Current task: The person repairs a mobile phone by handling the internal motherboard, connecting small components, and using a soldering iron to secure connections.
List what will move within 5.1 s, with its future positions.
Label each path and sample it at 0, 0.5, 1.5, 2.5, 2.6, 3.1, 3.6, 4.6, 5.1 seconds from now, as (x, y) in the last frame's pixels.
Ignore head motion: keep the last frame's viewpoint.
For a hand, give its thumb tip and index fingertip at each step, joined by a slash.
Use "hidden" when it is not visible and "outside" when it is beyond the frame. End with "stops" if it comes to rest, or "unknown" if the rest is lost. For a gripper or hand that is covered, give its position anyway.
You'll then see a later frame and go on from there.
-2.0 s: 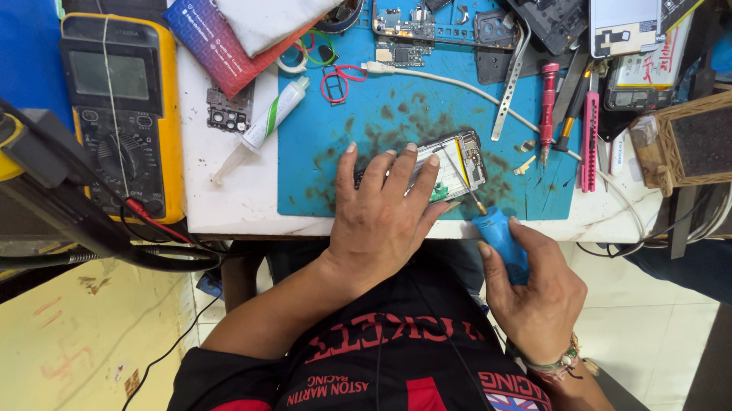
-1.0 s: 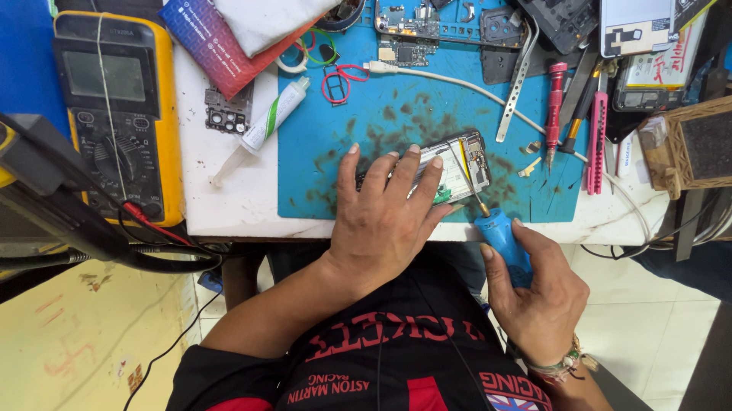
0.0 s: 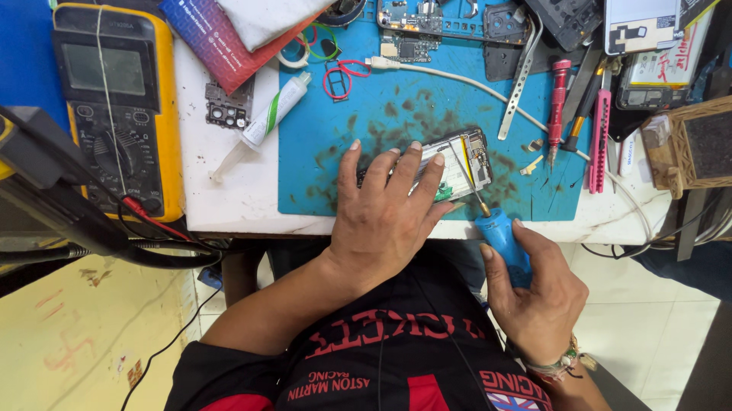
blue electric tool with thin metal rod: (507, 247) (504, 247) (501, 247) (494, 250) (493, 249) (496, 250) (501, 257) stops
left hand: (448, 206)/(437, 160) (447, 205)/(437, 161) (448, 205)/(438, 159) (449, 209)/(436, 150) (449, 211)/(431, 144) (416, 227)/(378, 151) (410, 221)/(406, 175) (418, 215)/(421, 179) (417, 215)/(420, 178)
right hand: (488, 247)/(518, 224) (486, 247)/(515, 225) (482, 248)/(510, 226) (478, 250)/(505, 227) (475, 252)/(503, 227) (476, 250)/(504, 227) (482, 255)/(511, 236) stops

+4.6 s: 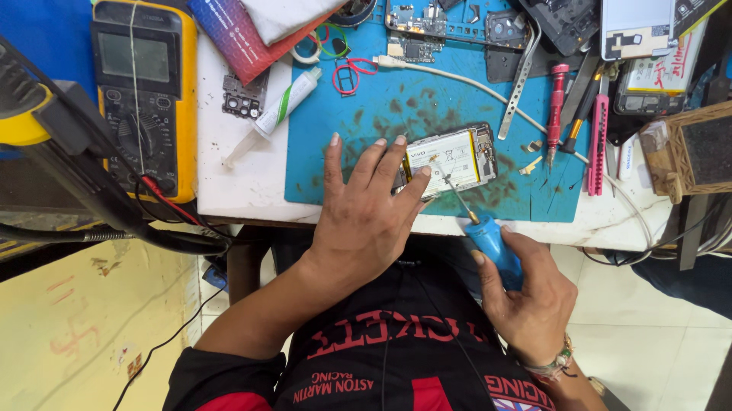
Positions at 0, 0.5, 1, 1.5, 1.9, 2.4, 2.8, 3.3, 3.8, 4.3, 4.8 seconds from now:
opened smartphone with exposed white battery: (432, 166) (432, 164) (431, 165) (431, 165) (431, 166) (432, 169) (433, 162) (406, 146) (403, 135) (404, 132) (406, 128)
blue electric tool with thin metal rod: (496, 252) (500, 251) (498, 253) (498, 253) (499, 254) (508, 254) (484, 158) (454, 224) (507, 223) (503, 215) (503, 214)
left hand: (421, 204)/(424, 168) (420, 204)/(424, 168) (421, 203)/(424, 168) (420, 203)/(423, 168) (420, 204)/(424, 169) (421, 205)/(424, 170) (413, 197)/(422, 165) (362, 155)/(352, 131) (403, 201)/(392, 143) (394, 194)/(392, 148) (394, 195)/(392, 147)
right hand: (481, 252)/(507, 232) (484, 251)/(510, 231) (482, 253)/(509, 232) (482, 253)/(509, 232) (482, 254)/(510, 232) (490, 251)/(519, 225) (461, 180)/(481, 132) (439, 241)/(448, 200) (483, 225)/(512, 195) (480, 222)/(504, 189) (480, 224)/(502, 190)

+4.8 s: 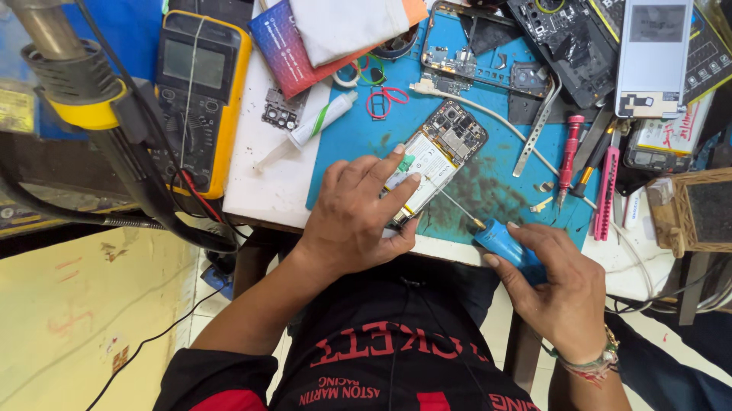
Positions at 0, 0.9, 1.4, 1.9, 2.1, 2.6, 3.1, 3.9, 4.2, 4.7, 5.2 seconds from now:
blue electric tool with thin metal rod: (511, 251) (524, 275) (517, 268) (516, 269) (516, 269) (517, 267) (514, 268) (507, 273) (500, 279) (508, 276) (505, 278)
left hand: (411, 221)/(416, 177) (430, 227)/(420, 206) (414, 225)/(402, 163) (413, 221)/(404, 166) (413, 222)/(403, 167) (413, 222)/(404, 168) (413, 222)/(403, 168) (414, 224)/(403, 168) (420, 234)/(403, 168) stops
right hand: (489, 258)/(512, 228) (549, 286)/(513, 245) (496, 269)/(523, 243) (495, 270)/(525, 246) (494, 271)/(524, 249) (494, 268)/(524, 246) (494, 270)/(521, 246) (486, 281)/(508, 252) (481, 291)/(501, 258) (487, 280)/(513, 255) (485, 282)/(511, 256)

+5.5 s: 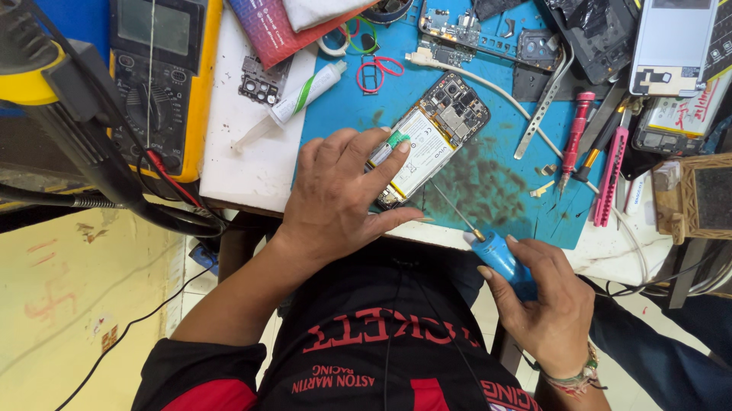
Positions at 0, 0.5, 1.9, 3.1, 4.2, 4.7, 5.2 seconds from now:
blue electric tool with thin metal rod: (506, 265) (501, 268) (496, 272) (496, 271) (494, 224) (486, 293) (491, 301)
left hand: (418, 220)/(402, 147) (418, 219)/(402, 146) (419, 219)/(404, 147) (418, 219)/(403, 148) (433, 281)/(399, 212) (404, 281)/(410, 262) (384, 281)/(369, 274)
right hand: (484, 268)/(514, 241) (481, 273)/(507, 245) (478, 276)/(504, 250) (477, 276)/(503, 252) (514, 207)/(478, 182) (475, 315)/(479, 270) (481, 326)/(484, 278)

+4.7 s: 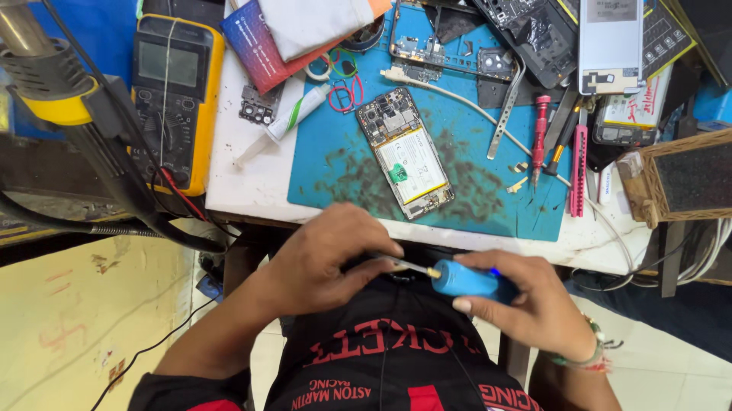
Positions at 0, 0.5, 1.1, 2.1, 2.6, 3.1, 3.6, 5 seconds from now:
blue electric tool with thin metal rod: (471, 282) (477, 290) (480, 298) (509, 290) (509, 262) (504, 262) (497, 260) (489, 244)
left hand: (388, 268)/(390, 247) (370, 270)/(354, 261) (367, 288)/(320, 264) (340, 296)/(300, 285) (417, 265)/(432, 236) (446, 222)/(447, 177) (444, 215)/(447, 175) (445, 218)/(444, 168)
right hand: (463, 304)/(463, 262) (469, 315)/(469, 269) (474, 321)/(475, 278) (504, 298)/(515, 272) (489, 264)/(521, 239) (485, 263)/(514, 238) (483, 260)/(508, 237) (472, 249)/(500, 223)

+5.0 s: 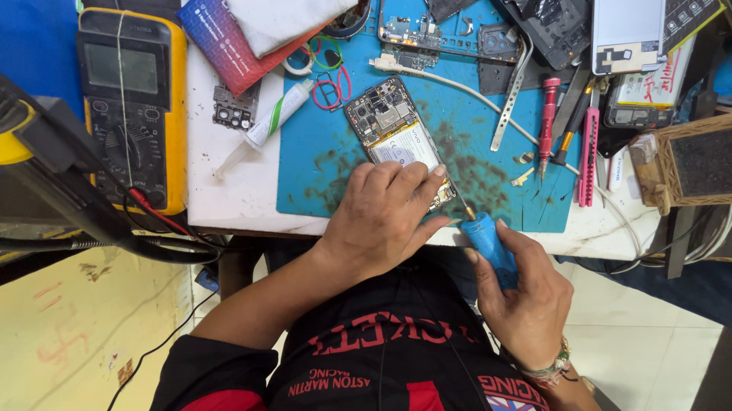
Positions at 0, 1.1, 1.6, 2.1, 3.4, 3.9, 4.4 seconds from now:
blue electric tool with thin metal rod: (491, 248) (482, 236) (480, 226) (489, 241) (494, 263) stops
left hand: (444, 223)/(441, 170) (437, 211)/(440, 164) (426, 208)/(438, 160) (426, 206)/(438, 159) (434, 218)/(446, 175) stops
right hand: (474, 253)/(503, 224) (466, 239)/(493, 212) (462, 229)/(491, 205) (472, 245)/(500, 218) (477, 265)/(505, 244) (477, 260)/(504, 237) (475, 260)/(503, 235)

